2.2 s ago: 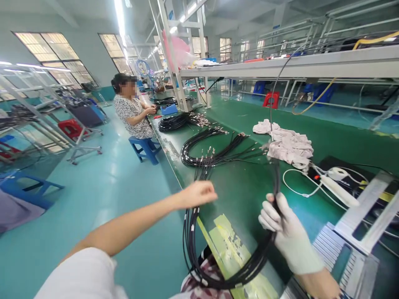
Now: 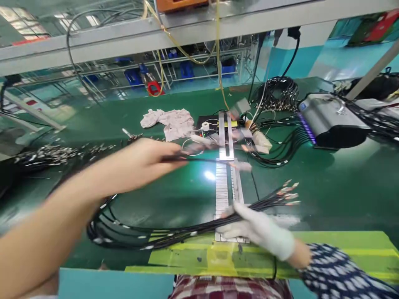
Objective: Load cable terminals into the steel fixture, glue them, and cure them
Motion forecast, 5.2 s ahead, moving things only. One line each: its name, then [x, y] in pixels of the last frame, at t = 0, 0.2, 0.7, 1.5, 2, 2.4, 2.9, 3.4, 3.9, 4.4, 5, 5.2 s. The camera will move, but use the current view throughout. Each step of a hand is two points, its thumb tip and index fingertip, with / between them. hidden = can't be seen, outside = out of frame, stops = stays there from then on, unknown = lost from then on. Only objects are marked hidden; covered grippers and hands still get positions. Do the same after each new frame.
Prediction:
bundle of black cables with metal terminals: [128, 233] [158, 207] [165, 203] [168, 211] [173, 207] [171, 210] [170, 211] [168, 213] [174, 207] [176, 206] [171, 212] [173, 210]
left hand: [162, 180]/[155, 184] [215, 178]/[213, 169] [202, 177]/[197, 180] [209, 181]/[209, 182] [212, 177]/[216, 179] [205, 179]/[215, 179] [211, 191]/[215, 193] [207, 184]/[210, 185] [209, 178]/[216, 179] [209, 181]/[217, 180] [210, 194]/[209, 196] [210, 190]/[210, 193]
right hand: [232, 197]/[220, 213] [212, 207]/[201, 234] [232, 158]/[229, 157] [242, 179]/[237, 181] [243, 171]/[240, 173] stops

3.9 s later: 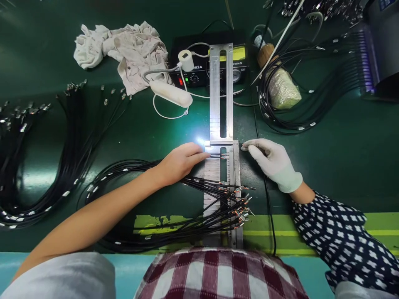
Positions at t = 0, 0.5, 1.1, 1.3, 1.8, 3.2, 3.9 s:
bundle of black cables with metal terminals: [148, 208] [151, 205] [147, 210] [148, 210] [152, 205] [151, 207] [140, 215]
left hand: [200, 158]/[210, 156] [200, 160]/[211, 158] [202, 178]/[201, 178] [202, 173]/[202, 176] [202, 165]/[213, 163] [214, 162]/[220, 156] [190, 175]/[188, 178]
right hand: [249, 147]/[243, 148] [249, 147]/[243, 148] [249, 147]/[243, 148] [249, 147]/[243, 148] [248, 146]/[242, 148] [249, 146]/[242, 147] [242, 202]/[235, 199]

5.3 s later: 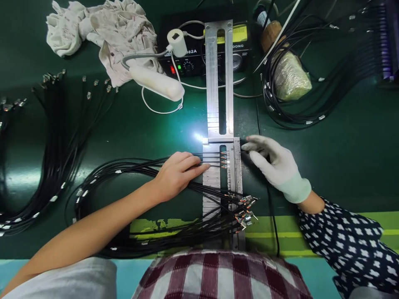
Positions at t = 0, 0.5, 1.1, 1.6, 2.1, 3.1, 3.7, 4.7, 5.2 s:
bundle of black cables with metal terminals: [143, 209] [142, 213] [129, 224] [136, 220] [136, 216] [139, 215] [139, 222] [137, 215] [133, 219]
left hand: [197, 170]/[210, 167] [197, 171]/[208, 162] [170, 202]/[162, 200] [182, 190]/[186, 190] [202, 175]/[208, 174] [195, 172]/[207, 164] [225, 189]/[224, 185] [198, 173]/[209, 168] [198, 182]/[207, 170]
right hand: [249, 151]/[246, 140] [233, 147]/[229, 131] [250, 190]/[240, 168] [271, 166]/[258, 160] [261, 150]/[251, 148] [257, 151]/[249, 149] stops

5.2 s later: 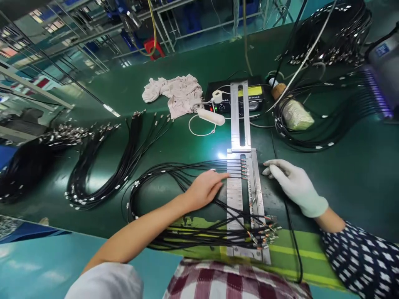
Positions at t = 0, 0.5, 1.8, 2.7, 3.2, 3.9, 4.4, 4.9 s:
bundle of black cables with metal terminals: [175, 206] [174, 208] [181, 202] [176, 207] [176, 209] [181, 205] [180, 203] [181, 202]
left hand: [224, 186]/[231, 178] [222, 187]/[221, 188] [223, 183]/[230, 180] [224, 203]/[228, 196] [221, 206]/[220, 209] [235, 195]/[237, 196] [226, 185]/[228, 186] [227, 186]/[234, 185]

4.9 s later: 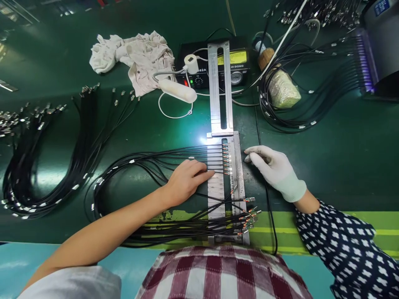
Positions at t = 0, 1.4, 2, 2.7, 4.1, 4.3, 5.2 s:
bundle of black cables with metal terminals: [151, 199] [140, 213] [147, 202] [152, 199] [146, 198] [147, 198] [135, 186]
hinged slotted steel fixture: [223, 140] [223, 140] [223, 140] [223, 140] [227, 133] [228, 132] [227, 130]
left hand: [205, 176]/[213, 173] [194, 185]/[197, 181] [199, 185]/[210, 179] [200, 183]/[213, 178] [214, 195]/[222, 180] [214, 207]/[217, 187] [154, 206]/[163, 203]
right hand: [251, 154]/[245, 154] [246, 232]/[235, 218] [253, 164]/[246, 172] [252, 165]/[246, 172] [238, 149]/[241, 142] [238, 149]/[241, 142] [250, 154]/[247, 147]

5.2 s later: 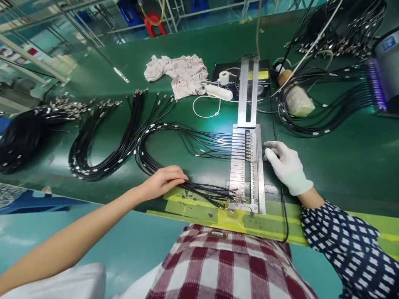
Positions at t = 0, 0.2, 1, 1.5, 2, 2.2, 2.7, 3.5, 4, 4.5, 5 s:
bundle of black cables with metal terminals: [171, 162] [171, 162] [182, 153] [184, 149] [182, 153] [180, 155] [184, 150] [187, 151] [184, 155] [187, 152] [188, 151]
left hand: [183, 180]/[188, 181] [185, 170]/[190, 170] [220, 164]/[232, 163] [224, 161]/[235, 162] [220, 169]/[232, 163] [222, 182]/[227, 175] [232, 168]/[241, 167] [231, 170]/[241, 167] [228, 180]/[233, 180] [229, 169]/[239, 169] [230, 172]/[239, 170]
right hand: [267, 149]/[264, 145] [267, 150]/[264, 145] [267, 152]/[263, 150] [266, 153]/[263, 150] [254, 161]/[258, 151] [263, 163]/[263, 155] stops

